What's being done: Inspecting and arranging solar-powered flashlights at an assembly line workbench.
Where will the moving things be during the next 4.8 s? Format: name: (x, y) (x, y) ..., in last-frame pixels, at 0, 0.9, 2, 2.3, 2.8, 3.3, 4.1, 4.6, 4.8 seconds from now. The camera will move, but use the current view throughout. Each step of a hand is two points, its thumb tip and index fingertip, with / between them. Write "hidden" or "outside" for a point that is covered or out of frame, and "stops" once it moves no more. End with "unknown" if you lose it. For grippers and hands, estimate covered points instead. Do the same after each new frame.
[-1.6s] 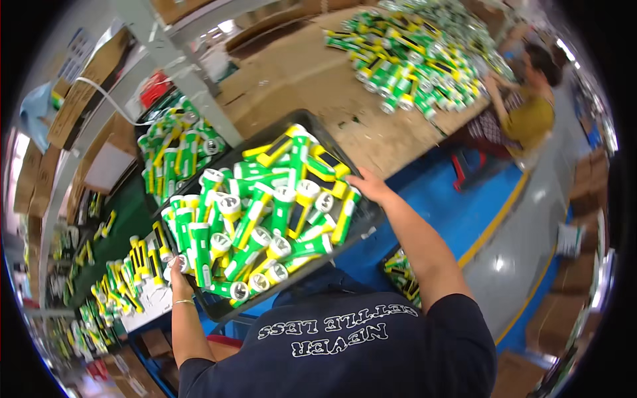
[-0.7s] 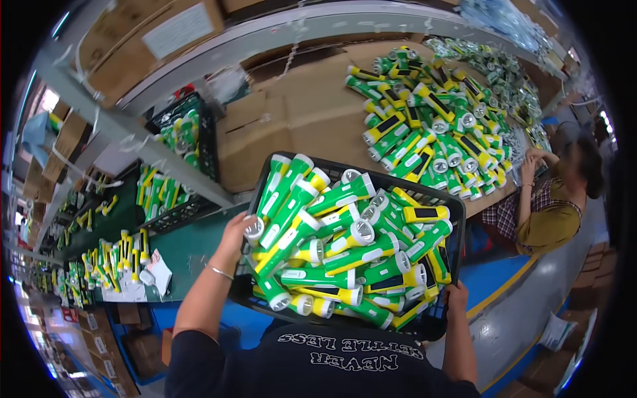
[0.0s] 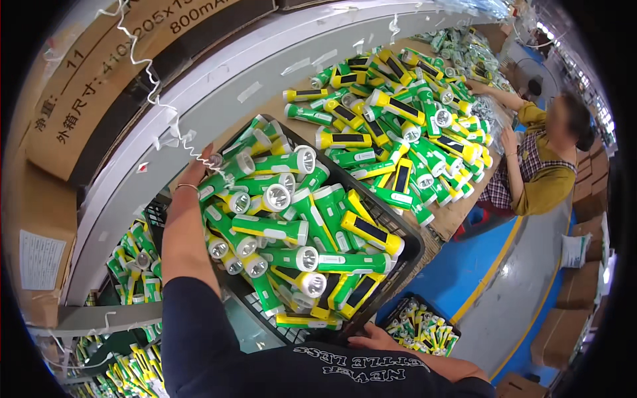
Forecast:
black crate full of flashlights: (304, 229) (285, 190) (268, 160) stops
black crate full of flashlights: (137, 264) (137, 264) (137, 264) (141, 287) (143, 294) (170, 376) (213, 390) (229, 391) (241, 390)
left hand: (208, 147)/(207, 146) (213, 176)/(213, 173) (199, 375)/(197, 367) (143, 367)/(140, 365) (128, 359)/(124, 347) outside outside/(169, 395) outside outside
right hand: (349, 340)/(349, 329) (320, 205)/(317, 207) (347, 266)/(354, 247) (201, 362)/(202, 358) (150, 343)/(155, 342) outside (282, 391)/(295, 390) outside outside

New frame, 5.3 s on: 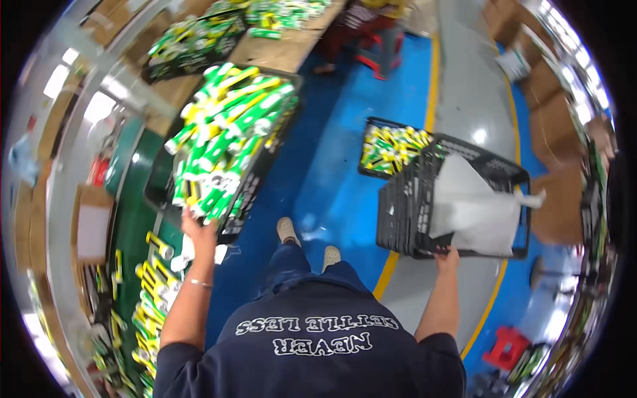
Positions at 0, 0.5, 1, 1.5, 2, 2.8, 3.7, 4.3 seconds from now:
black crate full of flashlights: (227, 147) (153, 204) (153, 204) (153, 204) (174, 160) (193, 160) (185, 174) (188, 176)
black crate with white liner sheet: (476, 199) (424, 189) (163, 308) (125, 312) (92, 219) (106, 180) (112, 211) (112, 211)
left hand: (211, 220)/(188, 204) (198, 227)/(212, 199) (157, 365)/(130, 347) (140, 373)/(125, 357) (72, 273)/(68, 258) (92, 219)/(85, 212) (98, 260)/(91, 259) (172, 360)/(160, 357)
right hand: (447, 246)/(445, 244) (456, 280)/(468, 253) (254, 291)/(238, 241) (127, 274)/(132, 265) (180, 225)/(195, 230) (207, 220)/(209, 213) (190, 232)/(192, 231) (203, 243)/(206, 245)

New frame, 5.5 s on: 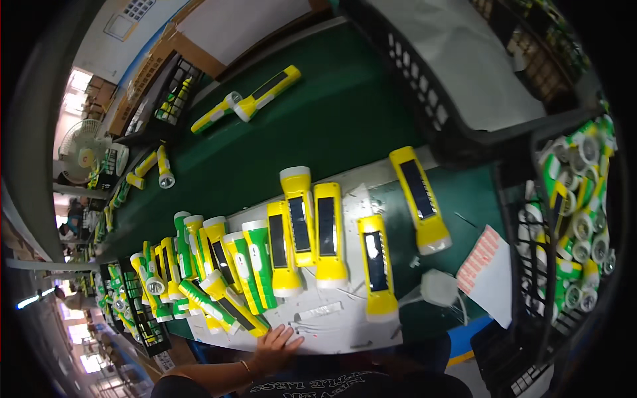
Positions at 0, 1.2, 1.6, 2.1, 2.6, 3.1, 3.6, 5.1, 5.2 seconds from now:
green and yellow solar flashlight: (268, 92) (268, 92) (268, 92) (285, 82) (280, 156) (312, 268) (295, 276) (226, 304) (218, 300)
left hand: (293, 354)/(301, 339) (281, 385)/(277, 376) (237, 365)/(233, 364) (265, 109)/(254, 80) (235, 194)/(243, 162) (254, 342)/(223, 300) (240, 302)/(275, 294) (173, 297)/(196, 302) (164, 293)/(190, 300)
right hand: (358, 344)/(359, 340) (345, 388)/(348, 379) (304, 348)/(304, 344) (439, 229)/(450, 198) (469, 239)/(472, 224) (305, 359)/(318, 327) (466, 264)/(472, 250) (186, 15)/(197, 7) (182, 13)/(191, 3)

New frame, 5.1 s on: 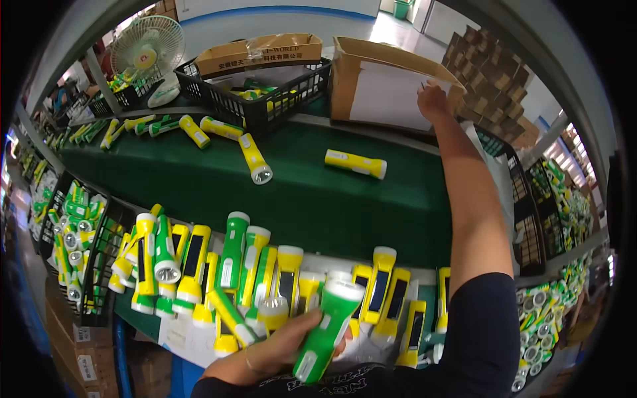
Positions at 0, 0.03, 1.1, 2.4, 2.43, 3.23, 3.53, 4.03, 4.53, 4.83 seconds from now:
green and yellow solar flashlight: (328, 328) (323, 318) (337, 337) (360, 381) (359, 381) (361, 390) (351, 379) (338, 370) (365, 380) (368, 380)
left hand: (317, 310)/(344, 319) (312, 303)/(339, 316) (333, 313)/(349, 312) (362, 364)/(366, 350) (364, 366)/(364, 351) (314, 390)/(324, 373) (335, 393)/(337, 366) (342, 382)/(329, 353) (361, 396)/(357, 368) (357, 388)/(358, 367)
right hand: (416, 92)/(419, 92) (409, 84)/(414, 82) (405, 268)/(403, 267) (366, 382)/(382, 382) (371, 380)/(385, 381) (385, 395)/(395, 364) (368, 376)/(375, 354) (369, 383)/(370, 378) (377, 387)/(373, 393) (376, 384)/(380, 393)

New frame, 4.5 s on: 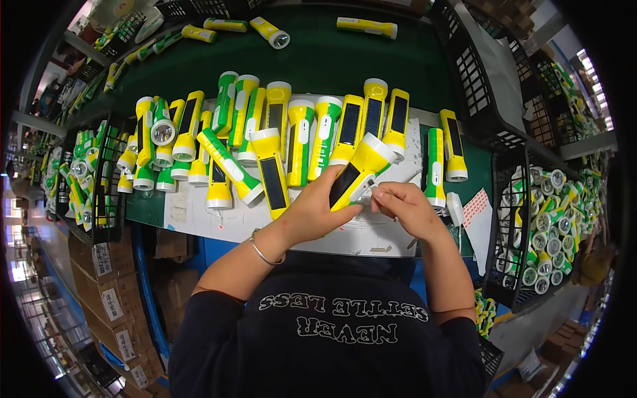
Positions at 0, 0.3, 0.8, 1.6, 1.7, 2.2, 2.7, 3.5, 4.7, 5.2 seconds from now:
green and yellow solar flashlight: (356, 176) (360, 179) (343, 156) (555, 209) (557, 192) hidden hidden hidden hidden hidden
yellow and green solar flashlight: (366, 27) (366, 27) (366, 27) (366, 27) (386, 19) (400, 45) (355, 150) (336, 165) (331, 193) (338, 182)
white charging cable: (376, 189) (377, 190) (381, 181) (381, 181) (381, 181) (381, 181) (386, 164) (368, 189) (375, 173) (363, 175)
left hand: (358, 211)/(349, 172) (353, 205)/(348, 166) (362, 176)/(346, 146) (361, 30)/(368, 14) (374, 27)/(383, 11) (412, 32)/(410, 38) (356, 124)/(372, 137) (319, 138)/(347, 150) (331, 219)/(328, 177) (343, 202)/(334, 163)
right hand: (376, 194)/(374, 210) (375, 194)/(383, 214) (374, 206)/(389, 181) (544, 209)/(551, 214) (545, 196)/(552, 195) (484, 151)/(488, 140) (401, 178)/(401, 177) (338, 242)/(360, 239) (369, 178)/(376, 161) (366, 185)/(365, 185)

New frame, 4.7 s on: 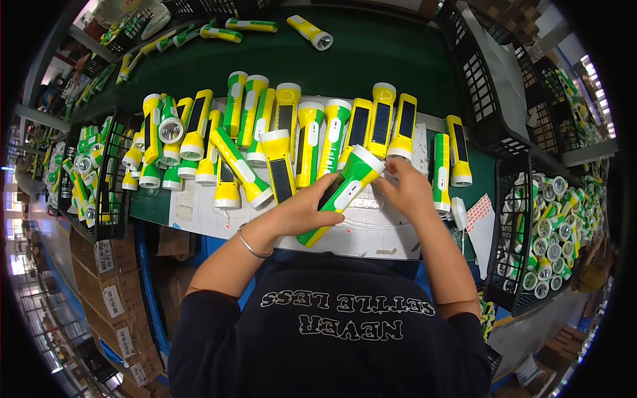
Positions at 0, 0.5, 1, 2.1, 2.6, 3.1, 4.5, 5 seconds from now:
yellow and green solar flashlight: (340, 195) (348, 185) (362, 173) (360, 219) (358, 192) (365, 174) (510, 100) (510, 100)
yellow solar flashlight: (310, 33) (310, 33) (310, 33) (310, 33) (310, 33) (310, 33) (340, 30) (378, 142)
white charging cable: (384, 177) (373, 181) (379, 185) hidden (408, 187) (408, 187) (408, 187) hidden
left hand: (342, 221)/(338, 180) (354, 205)/(344, 166) (358, 195)/(353, 155) (381, 221)/(391, 215) (368, 175)/(374, 178) (369, 150)/(380, 162) (344, 39)/(338, 35) (372, 90)/(371, 73)
right hand: (378, 181)/(385, 165) (376, 188)/(374, 189) (381, 191)/(384, 206) (389, 173)/(387, 179) (409, 141)/(393, 158) (366, 225)/(368, 231) (467, 149)/(469, 136) (379, 192)/(371, 177)

